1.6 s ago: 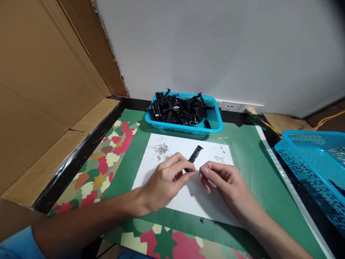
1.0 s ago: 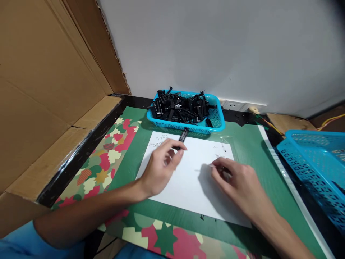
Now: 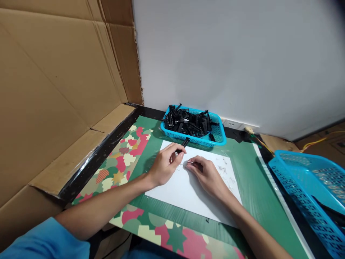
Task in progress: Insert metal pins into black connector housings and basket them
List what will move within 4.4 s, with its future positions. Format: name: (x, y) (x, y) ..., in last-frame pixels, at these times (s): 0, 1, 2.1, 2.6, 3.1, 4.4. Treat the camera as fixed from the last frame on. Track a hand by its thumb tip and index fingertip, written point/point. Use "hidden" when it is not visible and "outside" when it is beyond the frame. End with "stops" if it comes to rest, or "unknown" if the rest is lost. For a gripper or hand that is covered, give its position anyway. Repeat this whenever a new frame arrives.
black connector housing: (184, 145) (188, 152) (184, 150) (187, 152) (186, 152) (196, 171)
thin metal pick tool: (190, 162) (193, 159) (199, 156) (191, 160) (192, 163) (205, 173)
left hand: (184, 153)/(186, 155) (189, 167)/(192, 164) (187, 161)/(185, 162) (190, 164)/(189, 165) (190, 160)/(188, 165) (198, 175)/(202, 180)
right hand: (188, 163)/(186, 166) (195, 161)/(192, 163) (198, 159)/(197, 163) (192, 163)/(191, 166) (192, 164)/(191, 165) (201, 168)/(199, 172)

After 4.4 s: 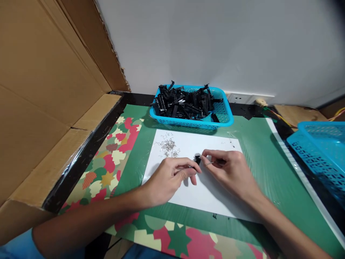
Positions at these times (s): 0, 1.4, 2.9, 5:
thin metal pick tool: (208, 162) (208, 164) (211, 146) (263, 173)
left hand: (198, 168)/(204, 171) (195, 168)/(201, 175) (195, 166)/(197, 176) (200, 93)/(200, 92)
right hand: (202, 157)/(201, 161) (208, 162)/(201, 162) (201, 147)/(205, 152) (262, 177)/(258, 179)

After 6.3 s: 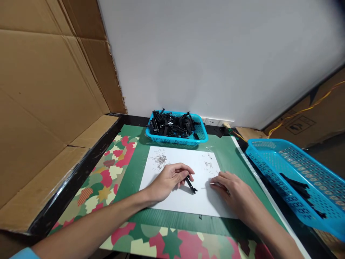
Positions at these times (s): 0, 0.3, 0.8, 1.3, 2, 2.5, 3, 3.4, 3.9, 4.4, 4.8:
black connector housing: (190, 184) (189, 178) (194, 181) (196, 180) (191, 186) (191, 188) (194, 188) (195, 187) (195, 187) (193, 173) (186, 172)
thin metal pick tool: (212, 184) (208, 185) (199, 159) (198, 158) (194, 171) (194, 171) (196, 173) (197, 174) (198, 180) (196, 177) (194, 177)
left hand: (192, 171)/(194, 174) (197, 182)/(193, 180) (190, 172)/(193, 166) (188, 172)/(189, 168) (189, 173)/(191, 170) (189, 174)/(189, 169) (189, 174)/(188, 170) (190, 174)/(188, 170) (191, 175)/(193, 172) (187, 168)/(188, 164) (188, 176)/(189, 171)
right hand: (213, 183)/(210, 187) (212, 185)/(210, 191) (194, 161)/(196, 166) (193, 164)/(194, 169) (194, 173)/(194, 177) (192, 173)/(192, 176) (193, 174)/(193, 178) (194, 175)/(193, 177) (195, 176)/(192, 179) (195, 174)/(190, 170) (195, 174)/(191, 173)

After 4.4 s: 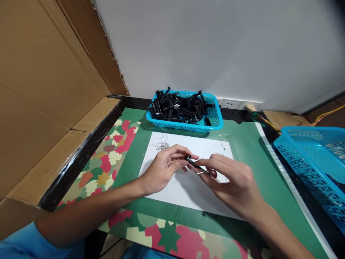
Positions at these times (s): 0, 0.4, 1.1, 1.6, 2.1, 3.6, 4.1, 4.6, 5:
black connector housing: (198, 167) (190, 164) (190, 169) (189, 168) (190, 168) (187, 154) (160, 128) (165, 131) (185, 156)
thin metal pick tool: (201, 173) (199, 171) (204, 158) (200, 159) (201, 159) (218, 147) (175, 147) (180, 146) (191, 168)
left hand: (190, 161)/(193, 156) (192, 169)/(194, 163) (189, 172)/(193, 169) (190, 172)/(192, 172) (190, 172)/(192, 173) (184, 156)/(184, 152) (159, 128)/(157, 130) (164, 132)/(164, 132) (184, 162)/(191, 165)
right hand: (201, 169)/(195, 163) (202, 167)/(196, 165) (197, 159)/(194, 166) (195, 161)/(191, 168) (196, 161)/(193, 166) (213, 149)/(206, 148) (175, 150)/(173, 149) (181, 150)/(182, 153) (193, 167)/(190, 159)

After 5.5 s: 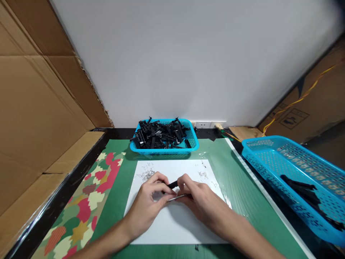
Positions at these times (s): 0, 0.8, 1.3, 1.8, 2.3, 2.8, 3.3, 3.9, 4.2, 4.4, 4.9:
black connector housing: (172, 185) (168, 170) (169, 172) (174, 189) (174, 191) (174, 192) (176, 192) stops
thin metal pick tool: (177, 198) (175, 193) (181, 183) (188, 181) (186, 183) (183, 186) (185, 188) (188, 188) (194, 173) (194, 169) (188, 172)
left hand: (175, 192)/(177, 196) (168, 180)/(169, 184) (168, 183)/(173, 184) (177, 195)/(176, 191) (177, 198)/(177, 195) (177, 199)/(177, 196) (178, 203)/(180, 200) (174, 200)/(179, 199) stops
right hand: (180, 195)/(181, 194) (174, 190)/(170, 193) (182, 181)/(179, 186) (187, 180)/(184, 185) (184, 181)/(182, 185) (185, 184)/(182, 188) (187, 185)/(185, 190) (189, 185)/(185, 189) (192, 174)/(187, 174) (189, 172)/(188, 176) (183, 174)/(184, 179)

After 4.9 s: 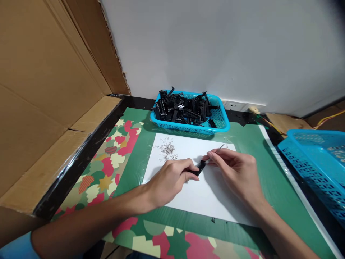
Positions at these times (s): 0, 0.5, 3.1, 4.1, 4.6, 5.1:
black connector housing: hidden hidden (188, 138) (198, 178) (192, 180) (201, 173)
left hand: (195, 175)/(200, 175) (192, 171)/(195, 172) (191, 125)/(188, 129) (208, 170)/(205, 166) (207, 170)/(200, 170) (204, 168)/(210, 175)
right hand: (209, 153)/(208, 159) (210, 153)/(207, 159) (226, 162)/(226, 166) (210, 161)/(209, 165) (208, 170)/(209, 176) (213, 166)/(212, 170)

